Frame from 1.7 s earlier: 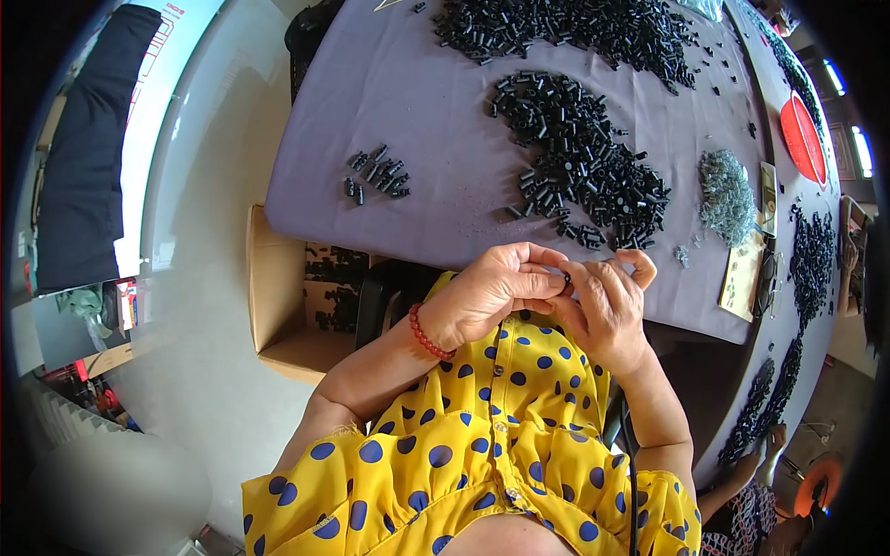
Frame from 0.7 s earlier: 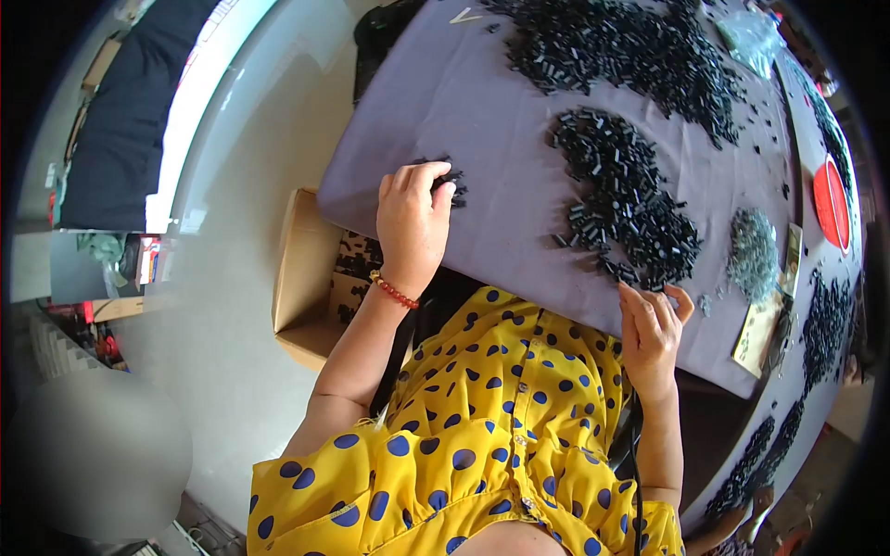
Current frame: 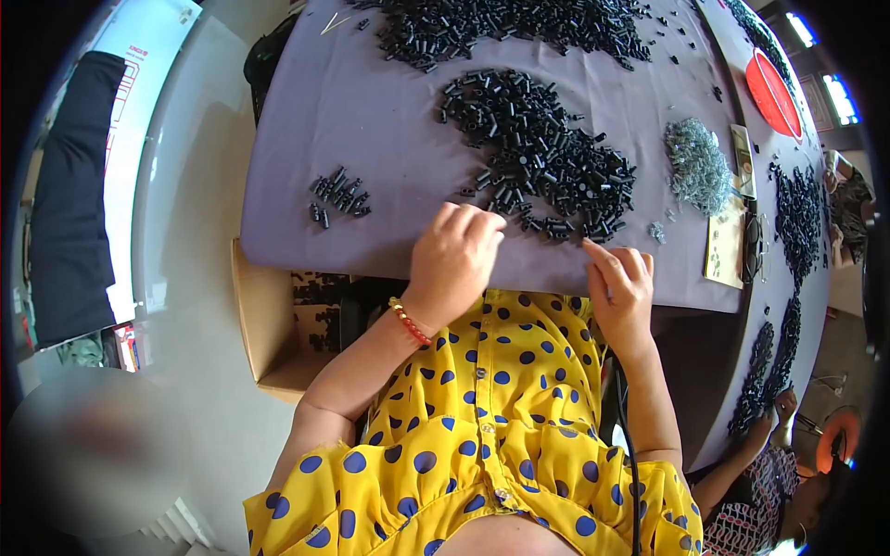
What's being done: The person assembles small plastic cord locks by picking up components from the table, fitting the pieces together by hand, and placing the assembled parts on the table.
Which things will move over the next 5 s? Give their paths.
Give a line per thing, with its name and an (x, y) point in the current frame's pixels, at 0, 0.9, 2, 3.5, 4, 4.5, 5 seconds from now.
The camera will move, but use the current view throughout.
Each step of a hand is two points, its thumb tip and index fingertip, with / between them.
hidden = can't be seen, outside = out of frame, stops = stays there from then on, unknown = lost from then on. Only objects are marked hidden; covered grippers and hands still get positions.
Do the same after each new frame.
left hand: (498, 234)/(500, 226) (520, 246)/(537, 225) (518, 248)/(529, 231) (518, 256)/(526, 247) stops
right hand: (593, 265)/(588, 243) (580, 255)/(572, 221) (655, 243)/(655, 230) (652, 218)/(655, 218) (645, 219)/(653, 220) (565, 246)/(559, 240) (547, 253)/(548, 223)

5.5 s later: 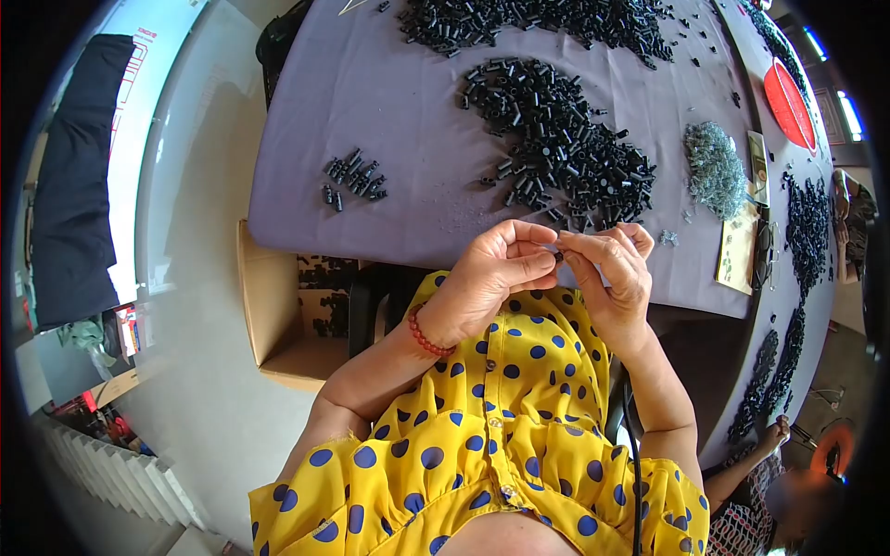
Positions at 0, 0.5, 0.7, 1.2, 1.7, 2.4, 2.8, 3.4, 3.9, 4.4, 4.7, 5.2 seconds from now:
black cord lock plunger: hidden hidden hidden (561, 229) (583, 243) (574, 247) (571, 252) (572, 252) (570, 251) (569, 252) stops
right hand: (569, 253)/(565, 238) (577, 259)/(571, 237) (584, 230)/(584, 210) (577, 241)/(572, 215) (590, 242)/(581, 227) (580, 249)/(576, 233) (578, 253)/(572, 238) (580, 254)/(574, 237) (574, 254)/(570, 240) (570, 257)/(568, 244) stops

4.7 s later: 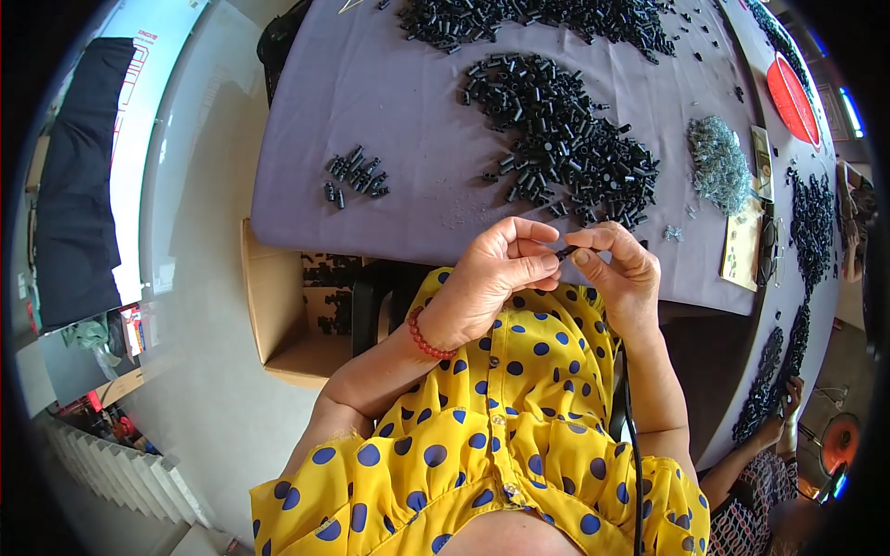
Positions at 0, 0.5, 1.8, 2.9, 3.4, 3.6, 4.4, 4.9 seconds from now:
left hand: (548, 257)/(551, 236) (547, 257)/(550, 238) (543, 259)/(552, 238) (351, 170)/(338, 147) (486, 177)/(495, 153) (486, 182)/(495, 154) (530, 238)/(533, 212) (533, 237)/(540, 218)
right hand: (571, 256)/(571, 242) (569, 255)/(568, 244) (550, 277)/(562, 251) (589, 245)/(582, 229) (609, 252)/(605, 237) (610, 243)/(610, 228) (569, 218)/(566, 200) (573, 229)/(566, 217)

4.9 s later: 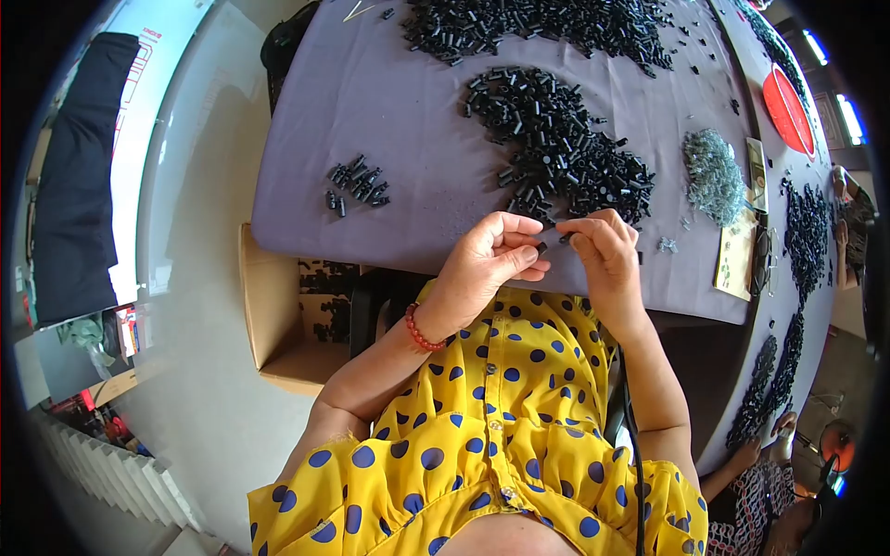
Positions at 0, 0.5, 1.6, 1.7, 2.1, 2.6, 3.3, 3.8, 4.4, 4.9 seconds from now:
black cord lock housing: (541, 247) (538, 251) (538, 252) (539, 252) (539, 252) (540, 254) (520, 239) hidden hidden hidden
left hand: (531, 248)/(538, 229) (528, 253)/(534, 231) (530, 253)/(537, 233) (530, 254)/(538, 233) (532, 254)/(538, 233) (533, 255)/(539, 235) (513, 246)/(524, 220) (531, 255)/(541, 232) (545, 263)/(551, 240) (562, 260)/(564, 240)
right hand: (570, 240)/(563, 228) (627, 238)/(628, 219) (652, 253)/(654, 250) (638, 257)/(642, 253) (585, 253)/(590, 246) (586, 253)/(595, 249) (594, 260)/(596, 252) (590, 258)/(590, 249) (580, 263)/(583, 255) (572, 267)/(576, 259)

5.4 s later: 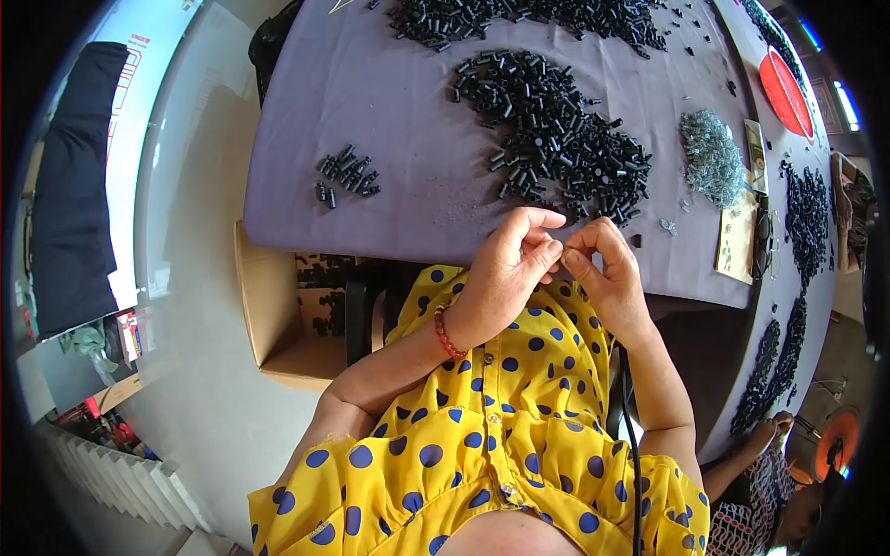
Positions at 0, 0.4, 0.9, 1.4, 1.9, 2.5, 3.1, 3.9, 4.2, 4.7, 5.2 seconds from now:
black cord lock housing: hidden (498, 230) (498, 230) (498, 230) hidden hidden (515, 223) (521, 239) (533, 242) stops
left hand: (558, 246)/(560, 224) (560, 250)/(570, 219) (556, 249)/(564, 227) (557, 240)/(561, 240) (552, 237)/(544, 234) (521, 225)/(530, 213) (512, 232)/(513, 219) (526, 247)/(535, 213) (532, 254)/(543, 235) (526, 238)/(536, 229) (520, 233)/(530, 225)
right hand: (563, 256)/(572, 253) (568, 256)/(571, 254) (571, 248)/(574, 247) (569, 253)/(574, 252) (574, 257)/(579, 252) (585, 249)/(584, 239) (585, 247)/(581, 234) (576, 253)/(574, 242) stops

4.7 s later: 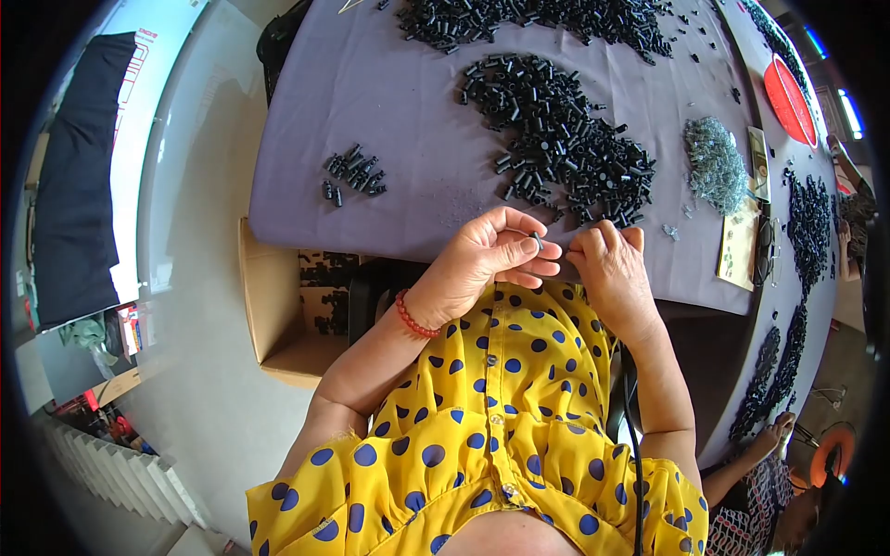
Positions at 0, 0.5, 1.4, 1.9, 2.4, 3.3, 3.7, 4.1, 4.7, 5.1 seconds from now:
black cord lock housing: (534, 238) (535, 240) (550, 246) (556, 248) (551, 248) (536, 232) (544, 241) (548, 248) stops
black cord lock plunger: hidden hidden hidden hidden hidden (551, 206) (570, 238) (568, 243) stops
left hand: (531, 241)/(541, 232) (525, 235)/(535, 228) (535, 240)/(545, 241) (539, 242)/(551, 244) (538, 240)/(550, 250) (522, 228)/(534, 234) (527, 235)/(542, 238) (533, 240)/(541, 240) (535, 241)/(542, 245) (536, 242)/(544, 247)
right hand: (576, 256)/(579, 250) (576, 253)/(582, 248) (569, 250)/(567, 236) (563, 251)/(561, 238) (562, 255)/(554, 237) (558, 214)/(560, 203) (571, 246)/(573, 231) (571, 249)/(574, 223) (570, 255)/(575, 223) (565, 260)/(567, 234)

